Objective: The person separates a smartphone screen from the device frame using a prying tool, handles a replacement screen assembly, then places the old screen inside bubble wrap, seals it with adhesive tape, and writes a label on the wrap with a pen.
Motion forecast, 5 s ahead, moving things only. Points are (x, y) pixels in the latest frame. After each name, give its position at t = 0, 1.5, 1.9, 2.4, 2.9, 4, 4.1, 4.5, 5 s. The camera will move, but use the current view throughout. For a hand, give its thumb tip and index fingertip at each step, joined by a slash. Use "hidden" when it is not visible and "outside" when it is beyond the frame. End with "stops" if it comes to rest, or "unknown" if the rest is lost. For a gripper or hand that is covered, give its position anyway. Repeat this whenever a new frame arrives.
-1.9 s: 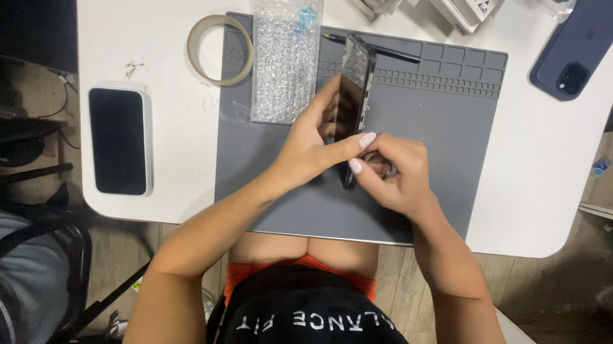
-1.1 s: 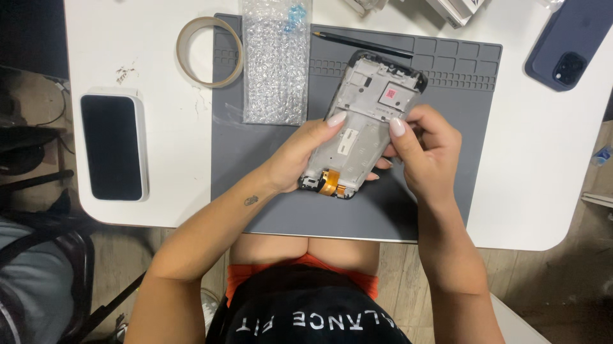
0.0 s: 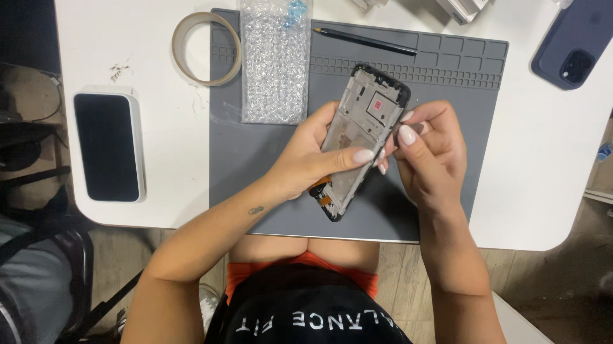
metal prying pick: (418, 128) (385, 157) (383, 160) (405, 158) (396, 166) (414, 155) (413, 153) (414, 150) (417, 143)
left hand: (381, 161)/(379, 118) (370, 162)/(359, 115) (370, 161)/(355, 113) (375, 170)/(374, 121) (380, 179)/(378, 127) (381, 178)/(352, 123) (382, 176)/(348, 125) (382, 174)/(344, 121) (380, 170)/(338, 123)
right hand: (403, 132)/(408, 119) (396, 150)/(389, 181) (386, 147)/(386, 177) (417, 150)/(399, 177) (406, 159)/(390, 180) (428, 153)/(411, 162) (427, 151)/(411, 162) (428, 148)/(407, 156) (434, 141)/(408, 156)

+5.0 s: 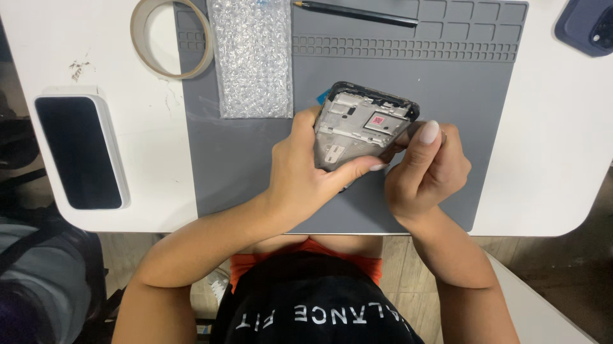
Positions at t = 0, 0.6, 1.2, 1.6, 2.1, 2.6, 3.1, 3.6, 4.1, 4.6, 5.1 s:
smartphone screen and frame assembly: (359, 132) (360, 127) (360, 133) (343, 129) (329, 147) (332, 163) (330, 172) (331, 171) (336, 169) (339, 167) (344, 159)
metal prying pick: (418, 133) (418, 119) (418, 114) (398, 126) (380, 147) (377, 172) (383, 175) (389, 172) (393, 165) (389, 146) (391, 132)
left hand: (375, 166)/(328, 112) (376, 158)/(326, 119) (378, 157)/(337, 124) (359, 138)/(340, 102) (358, 153)/(350, 140) (358, 175)/(357, 157) (366, 182)/(357, 161) (365, 179)/(355, 163) (365, 169)/(345, 166) (364, 154)/(348, 156) (366, 150)/(353, 147)
right hand: (436, 132)/(408, 147) (437, 118)/(407, 142) (436, 115)/(416, 139) (399, 131)/(397, 133) (384, 149)/(391, 143) (374, 178)/(392, 174) (384, 176)/(394, 175) (401, 176)/(399, 166) (406, 165)/(399, 160) (399, 142)/(393, 159) (397, 132)/(391, 142)

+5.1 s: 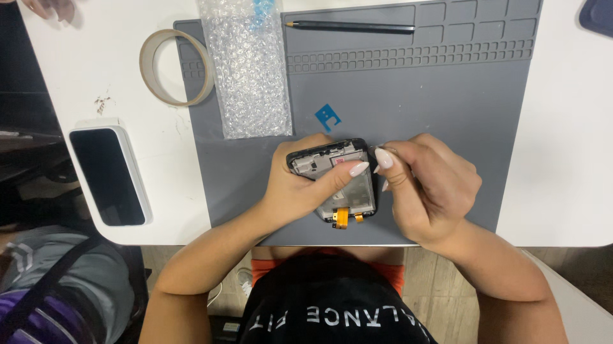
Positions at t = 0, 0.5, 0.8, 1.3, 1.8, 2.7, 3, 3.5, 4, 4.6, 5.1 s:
smartphone screen and frame assembly: (337, 178) (338, 178) (341, 173) (335, 157) (324, 200) (329, 230) (327, 240) (344, 251) (364, 261) (395, 223) (370, 127)
metal prying pick: (377, 153) (377, 148) (390, 133) (445, 85) (426, 179) (422, 185) (421, 187) (423, 200) stops
left hand: (359, 168)/(346, 165) (360, 165)/(347, 164) (357, 157)/(352, 153) (318, 134)/(299, 81) (301, 204)/(276, 168) (329, 249)/(322, 241) (329, 264)/(328, 259) (339, 278)/(335, 274) (358, 298)/(355, 291) (335, 247)/(365, 237) (337, 143)/(328, 105)
right hand: (386, 151)/(382, 161) (385, 144)/(379, 156) (402, 130)/(394, 145) (450, 82)/(457, 57) (431, 191)/(436, 181) (414, 193)/(420, 200) (414, 205)/(416, 202) (404, 294)/(413, 224) (417, 279)/(419, 223) (483, 202)/(464, 136) (462, 104)/(460, 43)

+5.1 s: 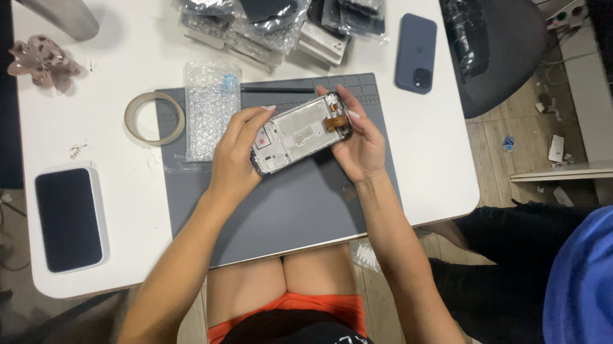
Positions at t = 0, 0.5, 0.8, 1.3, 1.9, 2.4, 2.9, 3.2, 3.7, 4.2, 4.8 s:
smartphone screen and frame assembly: (301, 133) (302, 141) (301, 142) (281, 137) (270, 129) (269, 139) (259, 142) (261, 144) (260, 147) (259, 146) (286, 124)
left hand: (282, 143)/(274, 111) (287, 166)/(277, 115) (291, 177)/(277, 113) (245, 154)/(233, 89) (261, 133)/(258, 112) (263, 136)/(259, 123) (264, 136)/(211, 89) (263, 132)/(231, 98) (262, 128)/(225, 103) (258, 127)/(221, 104) (278, 172)/(260, 105)
right hand: (349, 116)/(338, 87) (344, 126)/(338, 95) (342, 141)/(335, 99) (325, 150)/(311, 120) (287, 176)/(289, 147) (274, 181)/(280, 139) (274, 182)/(278, 146) (276, 183)/(275, 152) (276, 185)/(274, 159) (283, 176)/(282, 140) (302, 143)/(297, 125)

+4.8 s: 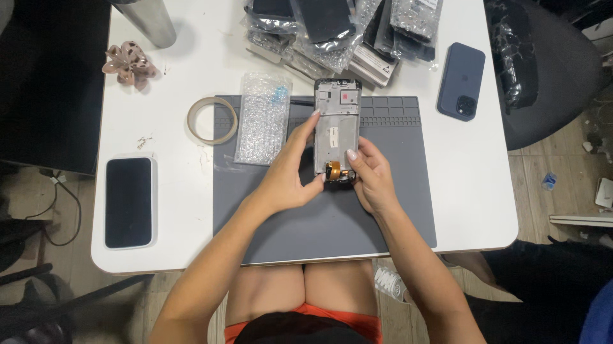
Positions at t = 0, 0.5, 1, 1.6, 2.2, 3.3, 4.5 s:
smartphone screen and frame assembly: (336, 132) (329, 135) (321, 139) (330, 145) (334, 152) (348, 173) (325, 163)
left hand: (323, 176)/(317, 112) (324, 162)/(302, 103) (314, 151)/(284, 99) (326, 160)/(327, 135) (330, 155)/(332, 145) (333, 160)/(340, 159) (291, 132)/(304, 153)
right hand: (347, 151)/(344, 135) (345, 154)/(343, 136) (339, 160)/(335, 141) (324, 181)/(335, 153) (327, 173)/(334, 155) (340, 165)/(322, 192) (348, 163)/(332, 163)

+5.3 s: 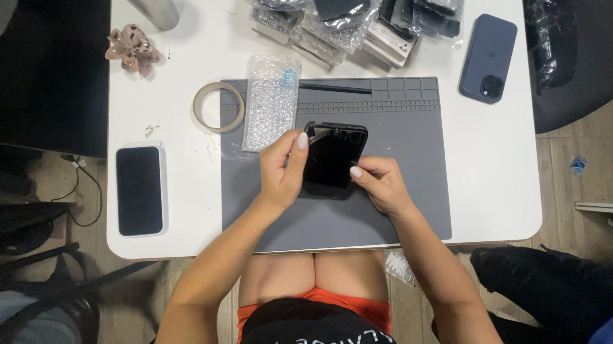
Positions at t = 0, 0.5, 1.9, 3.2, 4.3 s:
smartphone screen and frame assembly: (332, 160) (341, 178) (359, 153) (359, 157) (352, 162)
left hand: (299, 138)/(315, 148) (338, 180)/(333, 173) (342, 164)/(344, 146) (347, 194)/(340, 156) (314, 168)/(326, 156)
right hand: (357, 170)/(350, 167) (356, 179)/(346, 173) (408, 146)/(411, 134) (396, 133)/(386, 126) (399, 133)/(381, 131)

